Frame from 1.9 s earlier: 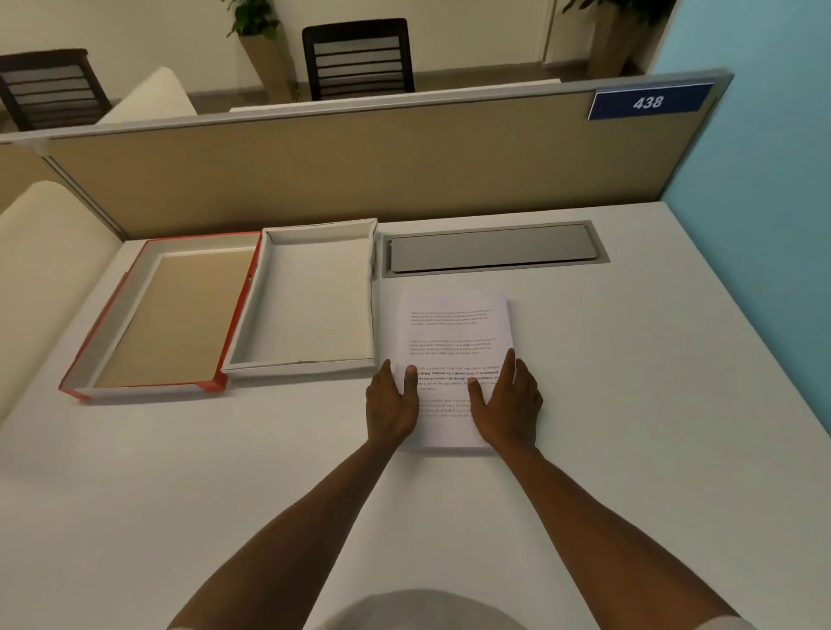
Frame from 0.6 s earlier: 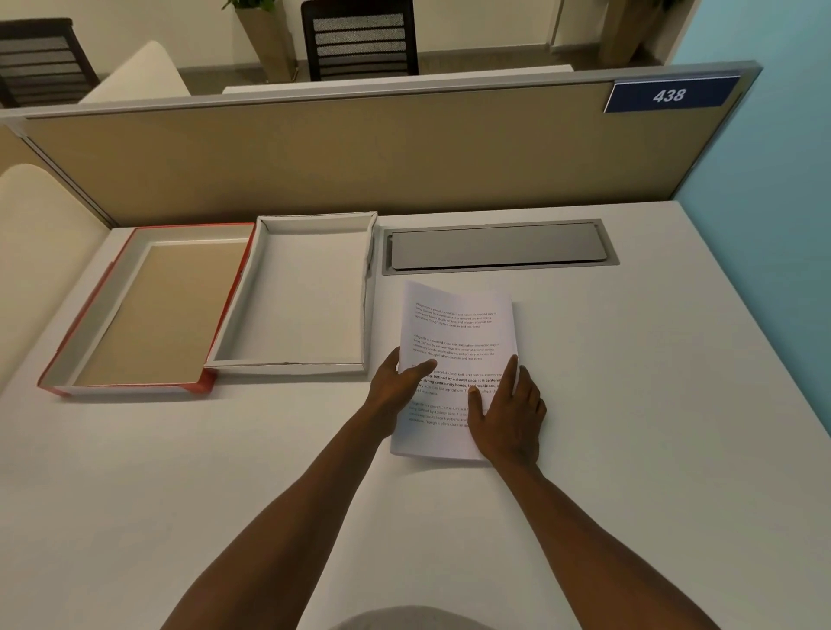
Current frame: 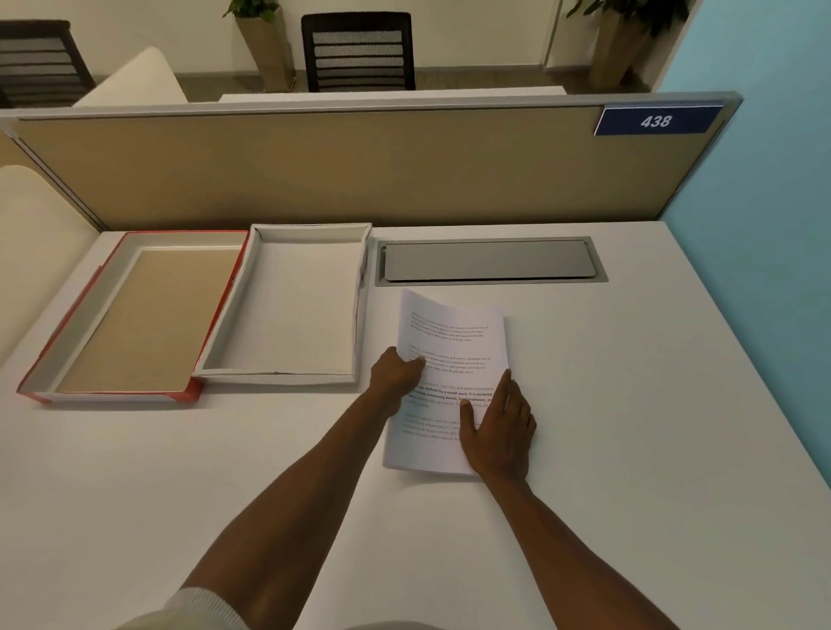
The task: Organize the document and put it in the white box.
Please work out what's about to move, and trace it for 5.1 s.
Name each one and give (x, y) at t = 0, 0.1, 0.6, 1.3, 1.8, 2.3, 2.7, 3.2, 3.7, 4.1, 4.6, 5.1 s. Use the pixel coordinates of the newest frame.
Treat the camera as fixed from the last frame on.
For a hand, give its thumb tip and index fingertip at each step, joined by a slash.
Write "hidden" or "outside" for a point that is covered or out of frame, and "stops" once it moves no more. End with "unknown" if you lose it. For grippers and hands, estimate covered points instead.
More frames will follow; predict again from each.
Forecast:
stack of printed papers: (449, 384) (451, 384) (454, 387) (435, 371) (437, 389) (440, 386) (413, 379) (257, 300) (266, 282) (272, 287) (259, 288) (252, 297)
left hand: (428, 355)/(417, 358) (425, 354)/(415, 354) (419, 371)/(413, 355) (392, 361)/(378, 331) (392, 391)/(375, 351) (383, 407)/(375, 365) (348, 397)/(348, 368) (224, 305)/(235, 295) (249, 281)/(250, 282) (262, 298)/(254, 287) (267, 308)/(249, 282) (270, 356)/(249, 325)
right hand: (467, 401)/(508, 378) (467, 400)/(509, 378) (499, 358)/(500, 358) (482, 376)/(496, 354) (483, 398)/(499, 372) (480, 416)/(496, 386) (454, 404)/(464, 386) (324, 305)/(331, 297) (320, 282)/(338, 287) (324, 294)/(340, 296) (301, 304)/(332, 281) (314, 356)/(348, 324)

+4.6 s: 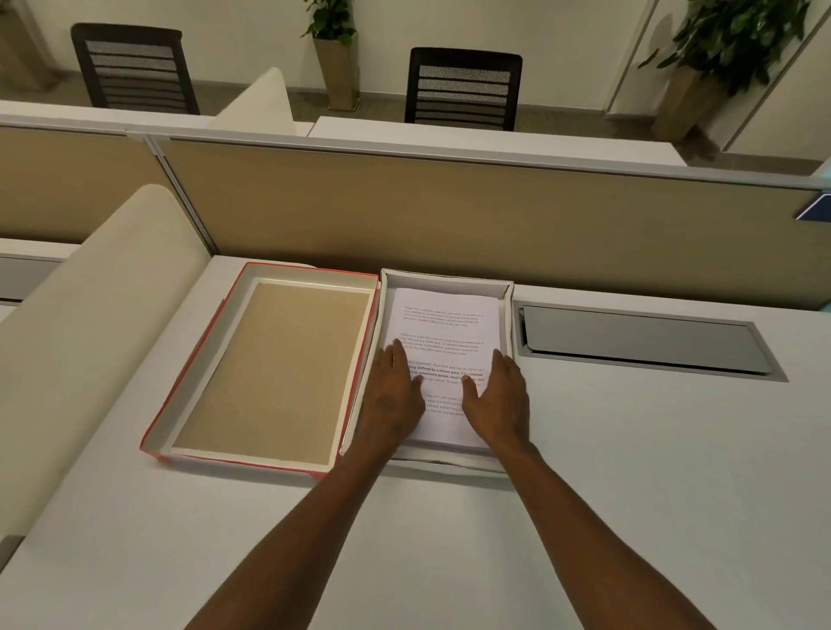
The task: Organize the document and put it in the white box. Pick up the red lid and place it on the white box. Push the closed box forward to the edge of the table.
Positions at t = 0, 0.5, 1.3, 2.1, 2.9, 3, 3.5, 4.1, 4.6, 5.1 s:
red box lid: (273, 365) (273, 365) (277, 368) (270, 353) (326, 328) (338, 325) (384, 339) (449, 352) (453, 344) (445, 354)
left hand: (421, 379)/(399, 344) (435, 443)/(404, 398) (254, 444)/(187, 474) (247, 437)/(189, 424) (329, 440)/(271, 396) (347, 445)/(290, 395) (336, 433)/(345, 438) (381, 410)/(355, 376) (398, 401)/(370, 366) (390, 410)/(365, 379)
right hand: (461, 379)/(494, 353) (481, 445)/(514, 409) (359, 502)/(374, 439) (369, 453)/(391, 398) (289, 308)/(294, 316) (309, 310)/(314, 312) (449, 331)/(445, 323) (537, 406)/(534, 397) (539, 401)/(543, 378) (526, 413)/(534, 389)

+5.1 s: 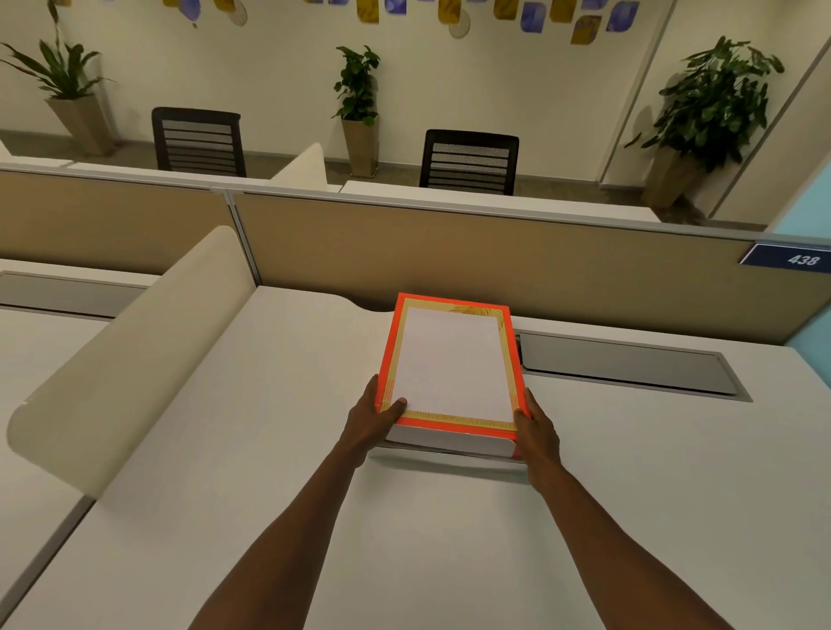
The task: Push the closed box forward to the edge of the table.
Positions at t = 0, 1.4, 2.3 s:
left hand: (407, 399)/(386, 378) (388, 413)/(383, 400) (406, 412)/(388, 385)
right hand: (518, 408)/(525, 392) (514, 428)/(526, 408) (480, 424)/(506, 398)

